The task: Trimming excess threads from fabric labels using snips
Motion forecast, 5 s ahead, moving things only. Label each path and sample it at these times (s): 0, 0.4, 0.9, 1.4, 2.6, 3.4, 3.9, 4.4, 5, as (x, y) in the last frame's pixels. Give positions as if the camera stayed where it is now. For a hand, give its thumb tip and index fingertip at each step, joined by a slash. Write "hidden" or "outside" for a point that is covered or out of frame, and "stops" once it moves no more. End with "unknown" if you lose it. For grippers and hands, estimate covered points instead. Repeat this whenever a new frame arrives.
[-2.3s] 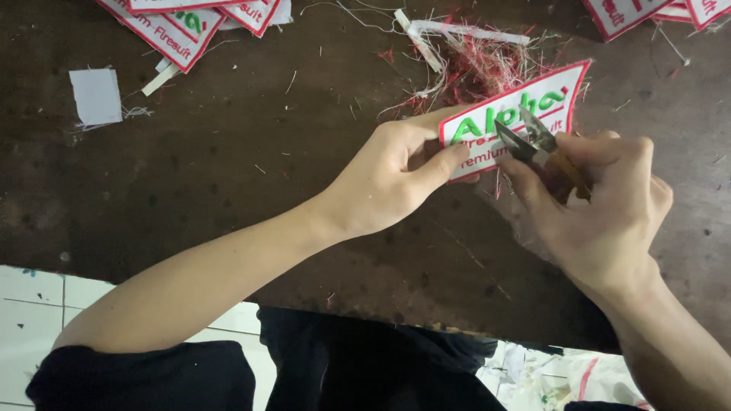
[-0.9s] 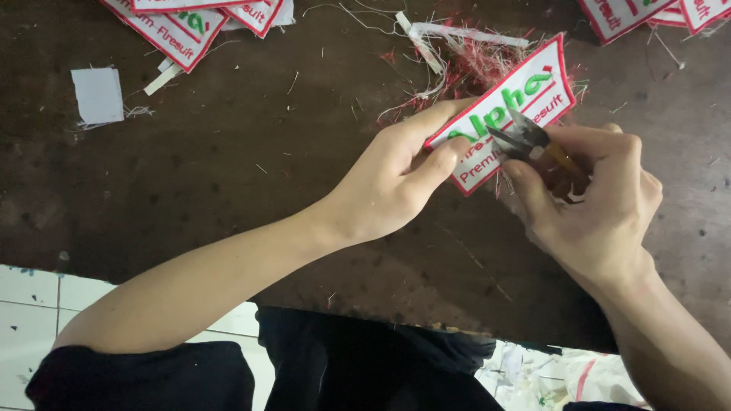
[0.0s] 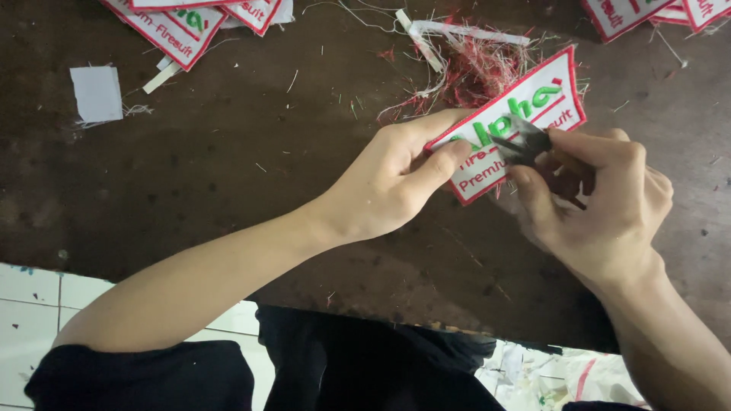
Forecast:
metal thread snips with yellow handle: (535, 145) (539, 144) (536, 149) (536, 151) (480, 244) (516, 185) (462, 269) (524, 152) (546, 140)
red-bordered Alpha fabric label: (511, 127) (510, 127) (512, 128) (512, 136) (514, 127) (514, 131) (514, 123) (500, 103) (495, 100)
left hand: (470, 144)/(504, 126) (470, 147)/(507, 127) (473, 147)/(508, 122) (473, 154)/(510, 137) (474, 143)/(502, 127) (484, 180)/(509, 128) (464, 137)/(495, 115) (455, 120)/(482, 102) (449, 117)/(480, 87)
right hand: (515, 165)/(567, 140) (519, 162)/(572, 140) (510, 165)/(577, 149) (504, 174)/(551, 193) (478, 221)/(486, 210) (490, 179)/(515, 154) (465, 237)/(464, 241) (501, 164)/(529, 149) (513, 155)/(557, 128)

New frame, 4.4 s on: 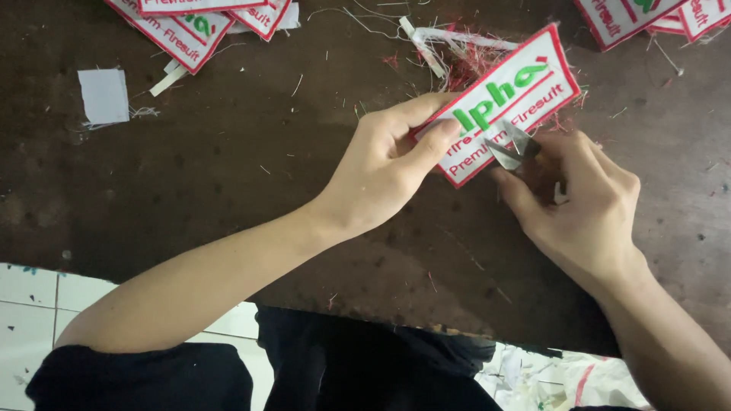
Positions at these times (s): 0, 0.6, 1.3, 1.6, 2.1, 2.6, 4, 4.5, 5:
metal thread snips with yellow handle: (525, 156) (547, 145) (542, 161) (532, 169) (649, 101) (610, 150) (565, 148) (554, 160) (550, 160)
red-bordered Alpha fabric label: (503, 108) (498, 105) (495, 111) (493, 112) (496, 140) (505, 136) (458, 117) (465, 127) (460, 121)
left hand: (459, 124)/(485, 108) (454, 122)/(484, 93) (466, 138)/(481, 114) (467, 137)/(483, 115) (463, 155)/(503, 129) (500, 204)/(521, 160) (465, 139)/(492, 121) (470, 151)/(500, 140) (478, 152)/(495, 142)
right hand: (502, 168)/(530, 154) (514, 159)/(557, 133) (518, 166)/(539, 159) (509, 165)/(532, 174) (680, 85)/(637, 99) (550, 146)/(535, 167) (528, 154)/(568, 143) (522, 160)/(546, 156) (517, 157)/(552, 154)

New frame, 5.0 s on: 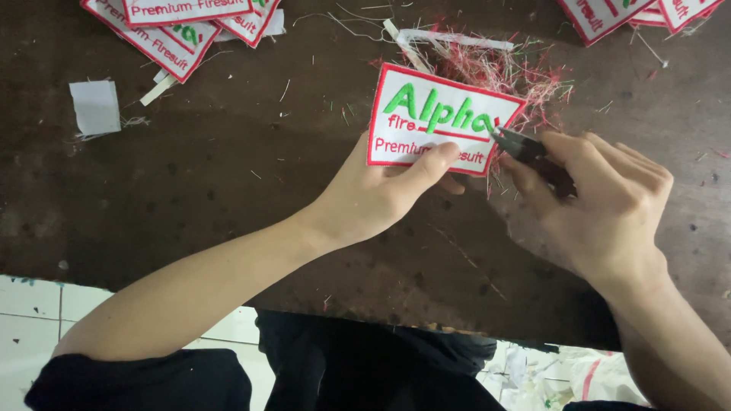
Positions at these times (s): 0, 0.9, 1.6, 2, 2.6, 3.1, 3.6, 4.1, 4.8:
metal thread snips with yellow handle: (535, 155) (527, 161) (539, 153) (535, 149) (527, 192) (554, 174) (542, 159) (573, 164) (505, 216)
red-bordered Alpha fabric label: (441, 120) (437, 124) (434, 120) (439, 127) (453, 164) (460, 167) (438, 128) (453, 144) (435, 91)
left hand: (459, 149)/(477, 139) (453, 154)/(473, 135) (453, 148)/(472, 138) (456, 156)/(474, 140) (469, 183)/(492, 154) (471, 186)/(496, 180) (454, 150)/(477, 136) (465, 166)/(484, 157) (436, 114)/(459, 100)
right hand: (502, 154)/(536, 149) (497, 172)/(522, 155) (505, 155)/(537, 161) (504, 162)/(533, 150) (472, 188)/(526, 160) (546, 180)/(559, 152) (503, 165)/(547, 159) (515, 158)/(540, 165) (530, 211)/(513, 211)

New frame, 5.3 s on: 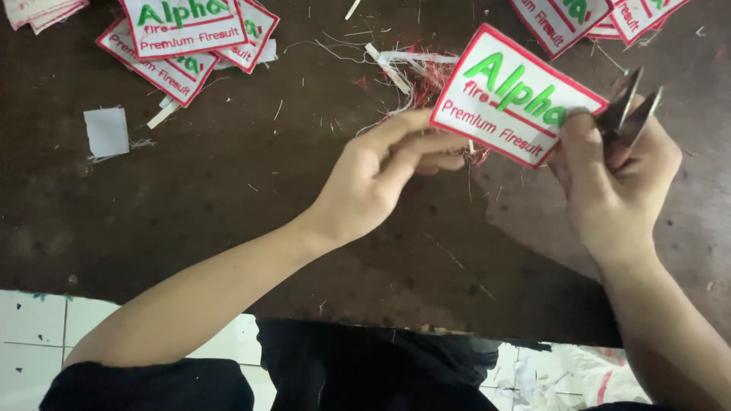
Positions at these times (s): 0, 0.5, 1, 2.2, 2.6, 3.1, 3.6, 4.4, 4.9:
metal thread snips with yellow handle: (619, 128) (582, 149) (489, 165) (475, 178) (489, 173) (479, 167) (489, 166) (490, 173) (488, 175)
red-bordered Alpha fabric label: (514, 96) (486, 139) (464, 109) (466, 125) (466, 128) (463, 126) (465, 122) (459, 119) (463, 131)
left hand: (427, 141)/(460, 128) (432, 151)/(441, 139) (428, 149)/(439, 131) (428, 159)/(438, 150) (430, 157)/(446, 134) (428, 156)/(439, 156) (427, 154)/(443, 141) (419, 149)/(439, 133) (426, 157)/(439, 149)
right hand: (577, 110)/(597, 172) (545, 132)/(589, 121) (468, 183)/(495, 152) (463, 193)/(486, 185) (471, 184)/(500, 182) (457, 196)/(487, 159) (470, 182)/(495, 165) (469, 183)/(499, 173) (468, 183)/(498, 174)

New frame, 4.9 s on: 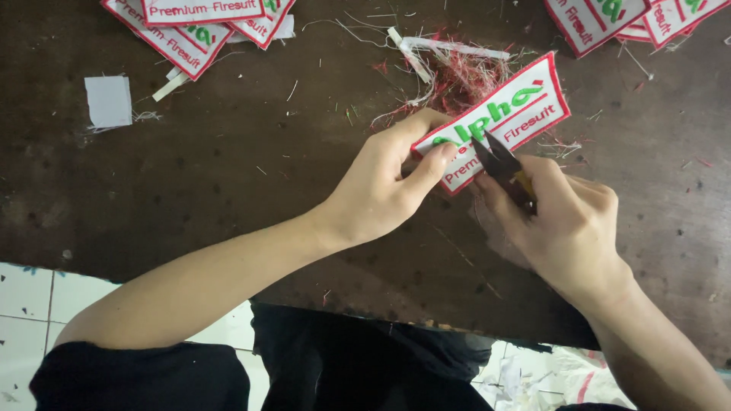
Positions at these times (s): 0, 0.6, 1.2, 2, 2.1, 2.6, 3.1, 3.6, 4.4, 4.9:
metal thread snips with yellow handle: (508, 172) (505, 168) (508, 172) (613, 113) (679, 94) (587, 141) (577, 146) (702, 87) (634, 119) (638, 122)
red-bordered Alpha fabric label: (496, 123) (488, 121) (494, 117) (494, 152) (511, 154) (488, 163) (482, 165) (557, 110) outside outside
red-bordered Alpha fabric label: (202, 7) (202, 7) (202, 7) (202, 7) (202, 7) (202, 7) (202, 7) (202, 7) (202, 7) outside
left hand: (455, 148)/(466, 142) (453, 146)/(459, 143) (451, 143)/(461, 141) (468, 170)/(481, 165) (469, 171)/(484, 164) (479, 176)/(479, 159) (460, 153)/(465, 173) (449, 138)/(473, 150) (321, 41)/(306, 20) (222, 14)/outside
right hand: (487, 179)/(519, 172) (492, 181)/(508, 176) (491, 187)/(515, 183) (649, 93)/(595, 112) outside/(648, 48) (537, 136)/(542, 162) (540, 147)/(570, 185) (636, 93)/(632, 153) (632, 133)/(640, 109) (635, 133)/(639, 113)

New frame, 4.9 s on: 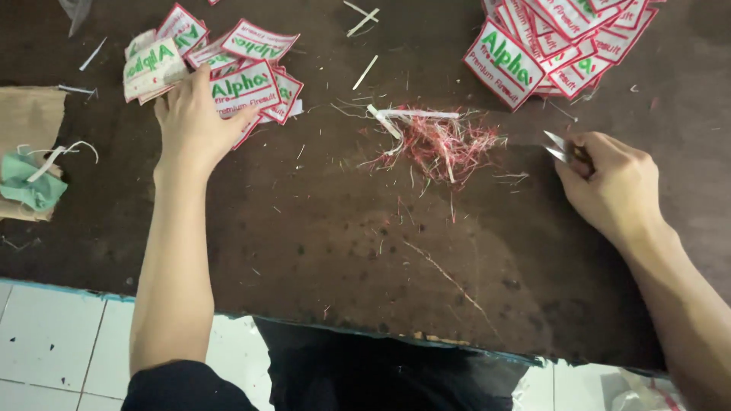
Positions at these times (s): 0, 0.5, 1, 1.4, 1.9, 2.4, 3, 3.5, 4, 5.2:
metal thread snips with yellow handle: (571, 154) (580, 152) (568, 150) (566, 152) (566, 105) (426, 169) (530, 124) (499, 132) (476, 138) (464, 129)
red-bordered Alpha fabric label: (243, 89) (227, 62) (351, 100) (386, 127) (460, 128) outside (428, 82) (418, 62) (417, 45) (428, 81)
left hand: (254, 108)/(207, 69) (207, 82)/(204, 68) (338, 134)/(332, 129) (372, 157)/(364, 151) (445, 153)/(440, 147) (363, 54)/(361, 58) (414, 103)/(417, 103) (397, 95)/(425, 97) (402, 82)/(413, 109) (406, 107)/(421, 126)
right hand: (572, 162)/(569, 147) (579, 160)/(578, 151) (559, 159)/(568, 139) (558, 159)/(566, 143) (529, 113)/(509, 104) (404, 186)/(392, 213) (541, 109)/(507, 124) (491, 100)/(502, 106) (462, 146)/(489, 122) (452, 142)/(472, 117)

